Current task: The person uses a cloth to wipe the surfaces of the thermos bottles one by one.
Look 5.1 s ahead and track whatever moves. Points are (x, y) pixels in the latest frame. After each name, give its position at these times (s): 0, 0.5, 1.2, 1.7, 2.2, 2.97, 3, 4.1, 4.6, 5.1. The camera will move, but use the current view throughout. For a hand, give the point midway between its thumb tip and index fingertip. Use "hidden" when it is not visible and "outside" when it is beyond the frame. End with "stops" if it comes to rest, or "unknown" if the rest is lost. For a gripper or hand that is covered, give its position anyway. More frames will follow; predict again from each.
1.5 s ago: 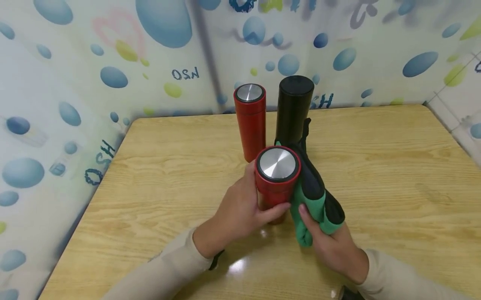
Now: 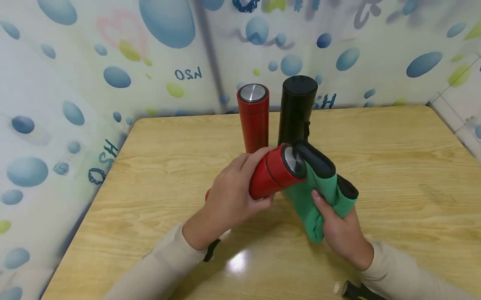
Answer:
red thermos bottle: (256, 181) (249, 183) (253, 185) (253, 188) (261, 188) (243, 181) (243, 181) (236, 185) (237, 187) (241, 192)
green cloth with black trim: (317, 190) (316, 191) (318, 190) (321, 190) (318, 190) (297, 207) (296, 207) (291, 213) (288, 217) (287, 219)
left hand: (268, 172) (267, 176) (271, 180) (272, 183) (270, 181) (242, 170) (241, 171) (242, 178) (243, 181) (247, 183)
right hand: (307, 183) (307, 180) (306, 181) (309, 178) (313, 178) (294, 189) (294, 190) (288, 196) (285, 200) (283, 200)

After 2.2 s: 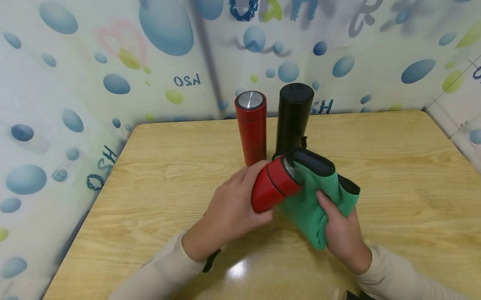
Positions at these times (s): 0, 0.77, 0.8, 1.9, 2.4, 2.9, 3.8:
red thermos bottle: (259, 193) (240, 187) (240, 187) (234, 191) (235, 193) (239, 198) hidden
green cloth with black trim: (316, 195) (295, 212) (294, 212) (289, 218) (286, 222) (285, 224) hidden
left hand: (268, 187) (239, 177) (239, 177) (239, 184) (240, 187) (245, 189) unknown
right hand: (310, 184) (292, 194) (291, 195) (286, 201) (283, 205) (281, 205) unknown

